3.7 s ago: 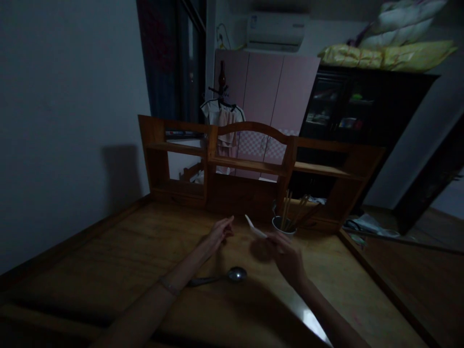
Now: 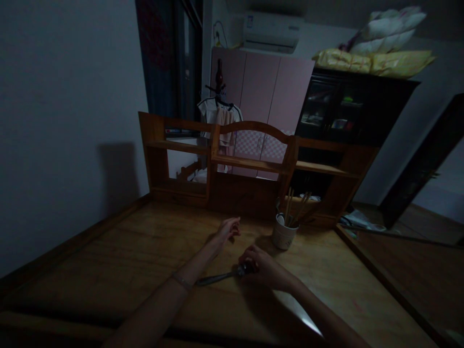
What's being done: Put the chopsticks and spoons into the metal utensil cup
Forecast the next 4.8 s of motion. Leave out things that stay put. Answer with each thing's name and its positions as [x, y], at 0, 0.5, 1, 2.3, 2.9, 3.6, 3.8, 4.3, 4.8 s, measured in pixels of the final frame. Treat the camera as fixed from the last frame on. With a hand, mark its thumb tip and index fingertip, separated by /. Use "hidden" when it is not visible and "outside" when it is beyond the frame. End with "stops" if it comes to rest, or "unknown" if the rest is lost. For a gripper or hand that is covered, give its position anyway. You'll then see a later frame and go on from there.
large metal spoon: [232, 274] [237, 275] [264, 248] [263, 243] [327, 210] [310, 209] [308, 210] [296, 215] [298, 214]
right hand: [246, 281]/[241, 265] [245, 283]/[250, 270] [263, 239]/[265, 241] [260, 244]/[262, 247] [330, 200]/[314, 199] [310, 196]/[305, 205] [308, 198]/[303, 207] [293, 207]/[289, 216] [296, 209]/[297, 211]

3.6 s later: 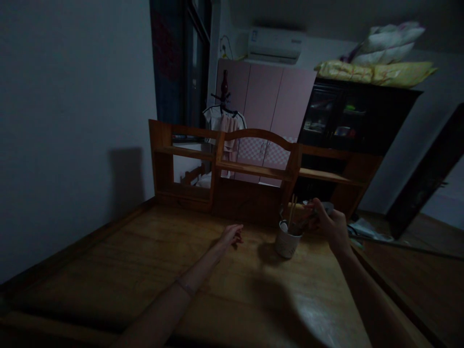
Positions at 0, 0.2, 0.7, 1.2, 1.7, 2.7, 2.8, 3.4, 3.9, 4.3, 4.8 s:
large metal spoon: [313, 217] [312, 218] [299, 223] [302, 221] [296, 223] [308, 217] [306, 217] [294, 227] stops
right hand: [314, 204]/[308, 212] [311, 206]/[307, 214] [297, 214]/[293, 223] [300, 216]/[300, 218] [292, 222]/[290, 222] [306, 212]/[306, 210] [308, 211]/[308, 209] [291, 226]/[292, 229] [295, 234]/[294, 232] [297, 237]/[298, 238] [303, 233]/[298, 227]

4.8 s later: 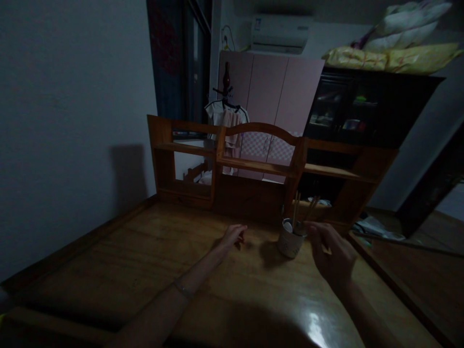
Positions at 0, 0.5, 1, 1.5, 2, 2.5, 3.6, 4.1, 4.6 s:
white soup spoon: [288, 227] [288, 227] [288, 227] [288, 227] [288, 227] [288, 227] [278, 224] hidden hidden
large metal spoon: [299, 229] [299, 229] [299, 229] [299, 229] [299, 229] [299, 229] [285, 225] [261, 231] [249, 234]
metal utensil cup: [291, 242] [291, 242] [291, 242] [291, 242] [291, 242] [291, 242] [286, 232] [271, 239] [269, 242]
bunch of wooden chopsticks: [302, 213] [302, 213] [302, 213] [302, 213] [302, 213] [302, 213] [293, 210] [269, 209] [248, 218]
left hand: [248, 226]/[244, 233] [257, 237]/[257, 239] [258, 240]/[259, 241] [257, 243]/[260, 242] [258, 241]/[260, 242] [259, 244]/[262, 244] [261, 240]/[264, 231] [262, 237]/[259, 222] [260, 234]/[261, 227]
right hand: [308, 234]/[302, 227] [259, 263]/[258, 263] [264, 254]/[259, 251] [264, 249]/[260, 248] [264, 247]/[261, 249] [265, 245]/[261, 247] [284, 243]/[289, 225] [272, 252]/[278, 224] [272, 256]/[276, 225]

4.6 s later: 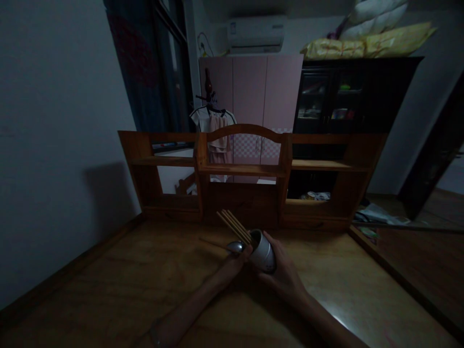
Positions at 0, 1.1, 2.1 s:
large metal spoon: [238, 247] [222, 244] hidden
metal utensil cup: [262, 252] [253, 257] [263, 243]
bunch of wooden chopsticks: [236, 228] [222, 234] [225, 243]
left hand: [249, 246]/[252, 236] [239, 234]/[245, 233] [237, 238]/[240, 238]
right hand: [265, 270]/[265, 234] [259, 269]/[257, 238] [280, 252]/[260, 240]

